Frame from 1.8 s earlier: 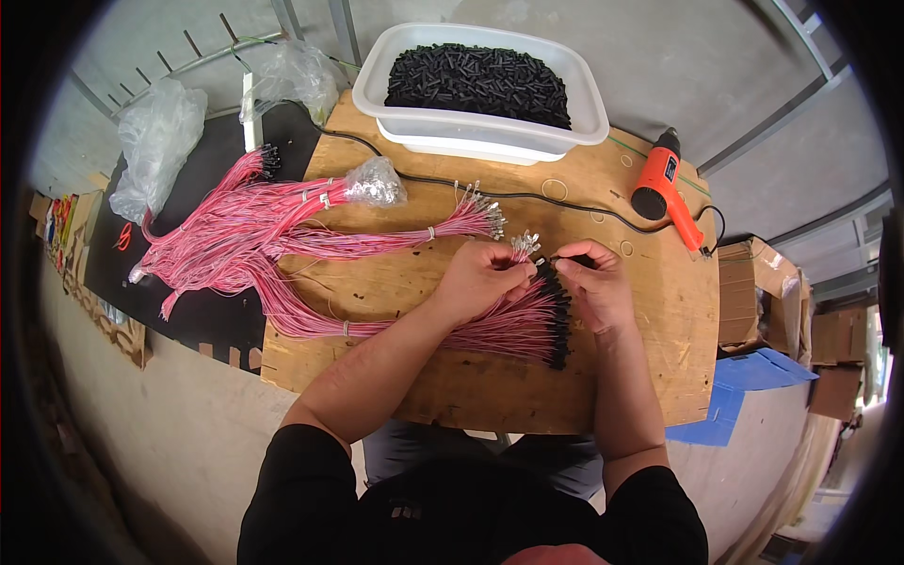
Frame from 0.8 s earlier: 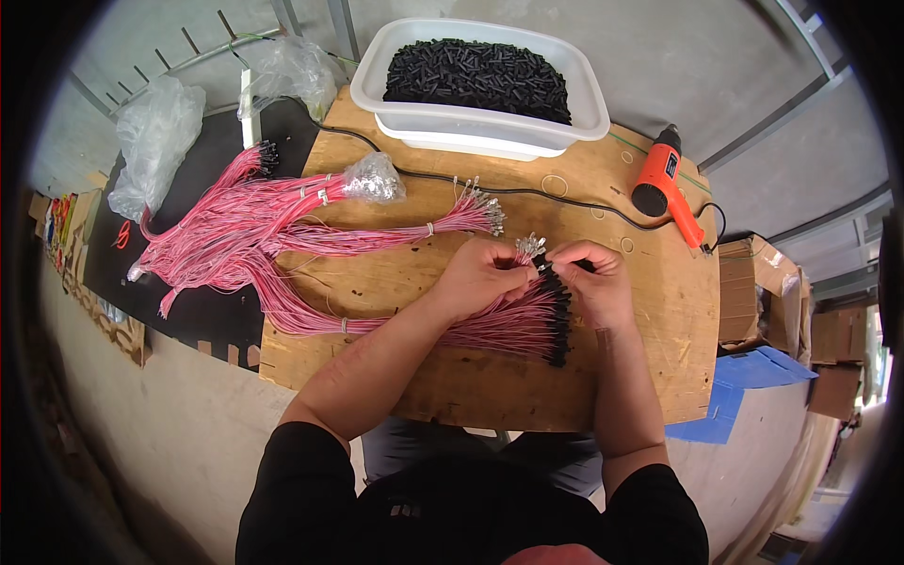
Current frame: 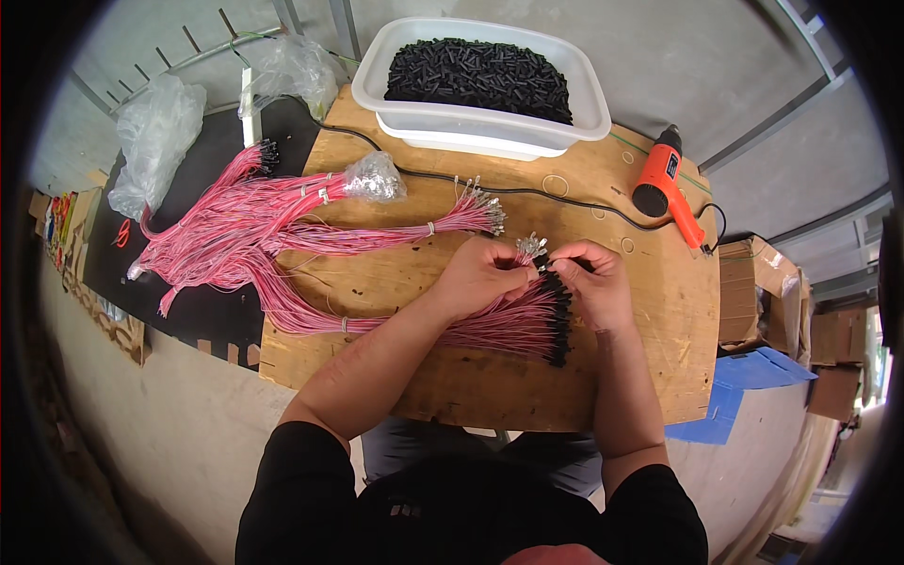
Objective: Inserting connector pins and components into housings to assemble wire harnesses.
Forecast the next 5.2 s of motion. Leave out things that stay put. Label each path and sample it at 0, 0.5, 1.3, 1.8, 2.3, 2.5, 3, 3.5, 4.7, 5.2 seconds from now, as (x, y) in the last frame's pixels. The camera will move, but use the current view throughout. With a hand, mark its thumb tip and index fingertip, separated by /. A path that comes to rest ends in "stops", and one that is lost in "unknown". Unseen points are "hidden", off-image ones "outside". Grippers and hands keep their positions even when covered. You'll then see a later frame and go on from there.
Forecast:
pink wire bundle with black-sleeved ends: (506, 322) (506, 322) (506, 323) (505, 323) (505, 321) (506, 320) (504, 314) (410, 326) (504, 322) (507, 323)
handful of small black sleeves: (582, 264) (581, 265) hidden hidden (586, 280) (591, 279) hidden hidden (598, 234) (580, 257)
left hand: (534, 272)/(531, 282) (535, 273)/(529, 283) (532, 278)/(532, 279) (533, 279)/(531, 282) (534, 279)/(533, 278) (527, 267)/(525, 264) (509, 255)/(507, 256) (543, 347)/(549, 345) (526, 271)/(531, 266) (526, 268)/(524, 265)
right hand: (557, 263)/(554, 256) (553, 265)/(550, 260) (567, 259)/(559, 259) (562, 263)/(553, 264) (573, 248)/(563, 253) (579, 243)/(571, 249) (542, 245)/(542, 240) (551, 257)/(549, 251) (595, 215)/(588, 214) (557, 259)/(551, 249)

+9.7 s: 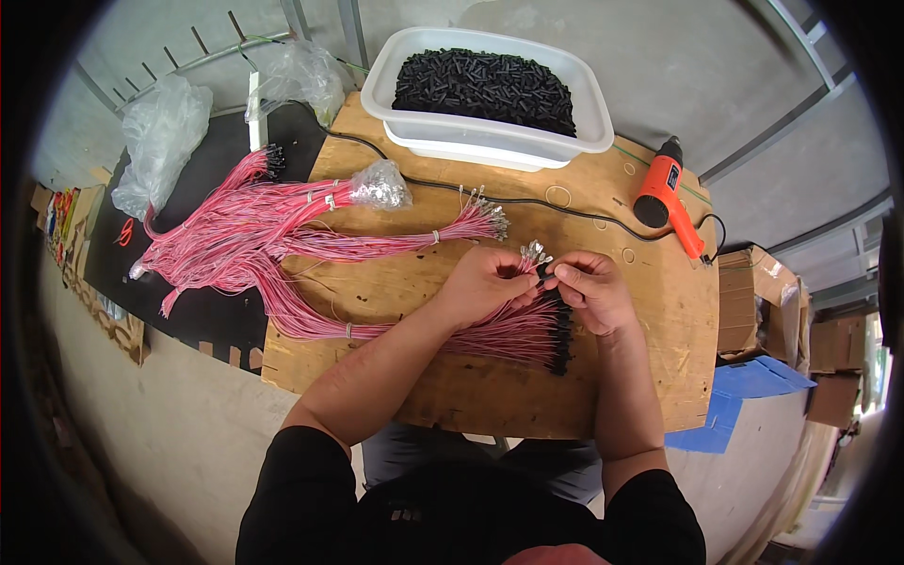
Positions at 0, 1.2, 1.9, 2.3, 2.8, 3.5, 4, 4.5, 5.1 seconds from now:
handful of small black sleeves: hidden (600, 257) (589, 277) (582, 265) (584, 266) (582, 267) (581, 282) (584, 291) hidden
right hand: (561, 266)/(553, 267) (600, 240)/(591, 229) (582, 249)/(569, 239) (556, 267)/(557, 258) (559, 263)/(555, 253) (556, 265)/(553, 260) (572, 254)/(561, 257) (566, 261)/(558, 262) (574, 254)/(568, 249)

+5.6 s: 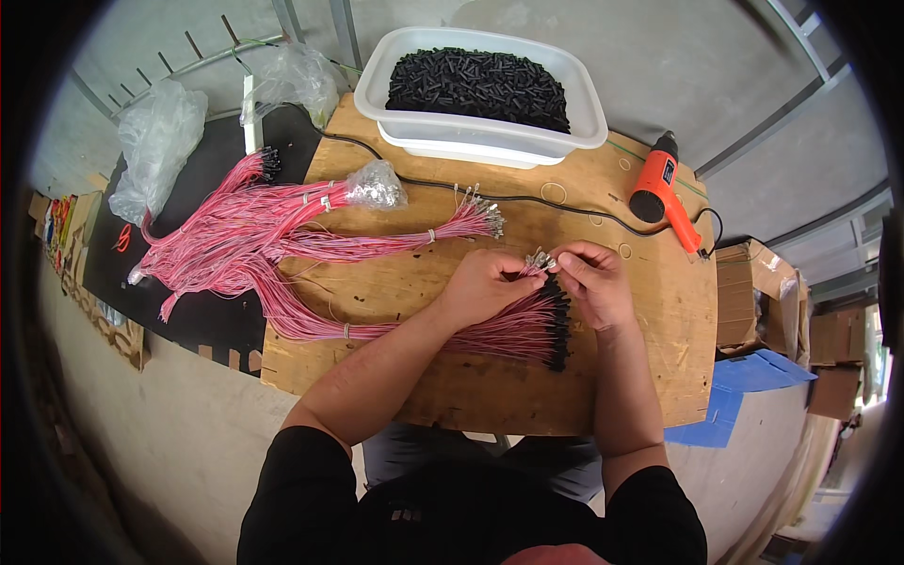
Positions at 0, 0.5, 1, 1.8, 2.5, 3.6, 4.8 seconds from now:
handful of small black sleeves: hidden (578, 264) (593, 257) (579, 259) (579, 263) (580, 277) (591, 279)
left hand: (539, 283)/(540, 272) (532, 272)/(534, 274) (530, 265)/(531, 267) (528, 261)/(527, 264) (529, 268)/(526, 271) (528, 269)/(526, 269) (534, 274)/(533, 265)
right hand: (563, 255)/(557, 252) (557, 264)/(553, 257) (595, 236)/(582, 224) (554, 260)/(551, 250) (553, 263)/(549, 253) (571, 245)/(558, 247) (578, 247)/(572, 245)

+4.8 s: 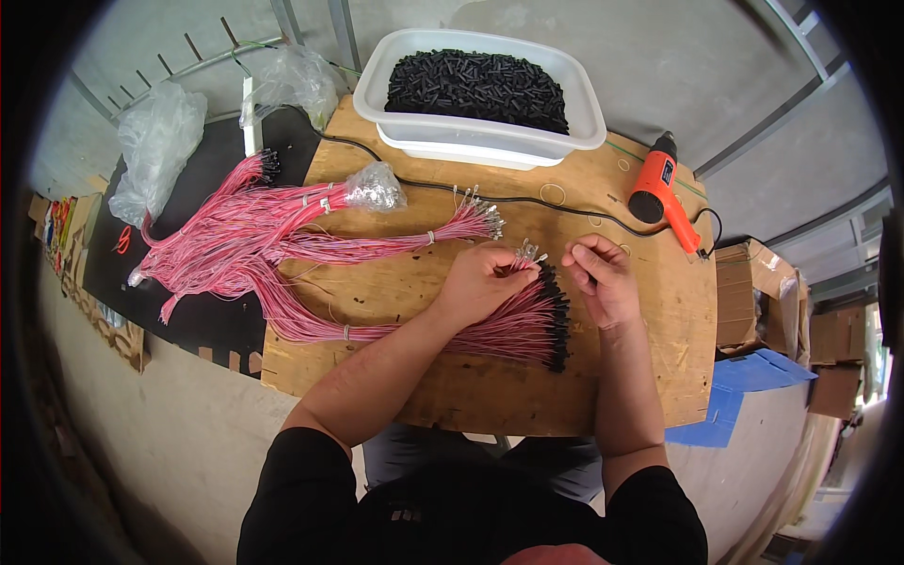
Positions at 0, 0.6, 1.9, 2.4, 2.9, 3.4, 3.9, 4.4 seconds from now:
handful of small black sleeves: (590, 280) (578, 264) (589, 274) (577, 261) (578, 262) (578, 265) (575, 278) (577, 286)
right hand: (577, 248)/(571, 245) (552, 265)/(549, 257) (582, 241)/(571, 234) (553, 259)/(551, 251) (553, 258)/(549, 250) (550, 259)/(547, 255) (563, 252)/(555, 252) (561, 258)/(552, 260)

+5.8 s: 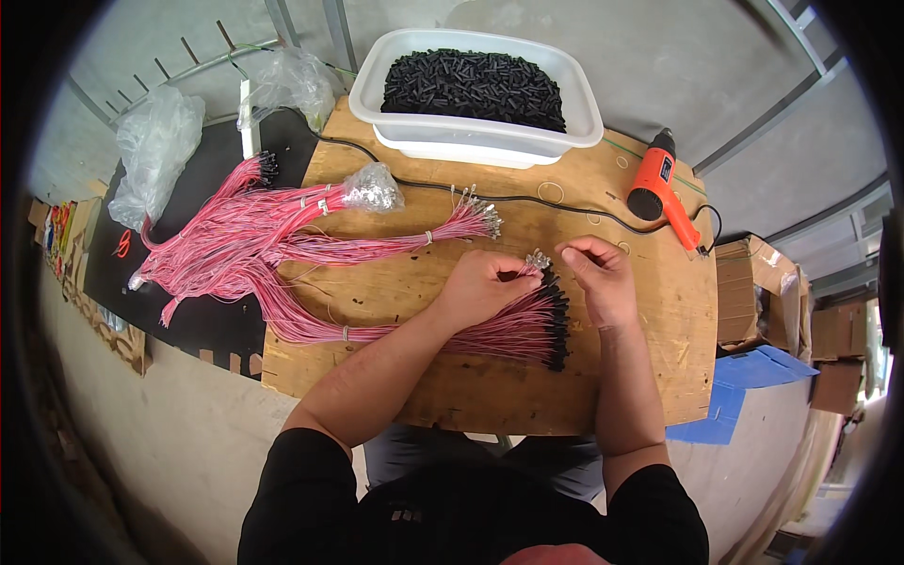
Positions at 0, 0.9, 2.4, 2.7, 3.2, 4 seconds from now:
handful of small black sleeves: hidden (582, 267) (595, 262) (596, 236) (596, 247) (594, 267)
right hand: (566, 254)/(561, 248) (554, 271)/(553, 265) (591, 238)/(591, 226) (603, 234)/(598, 225) (604, 235)/(601, 223) (586, 239)/(581, 227)

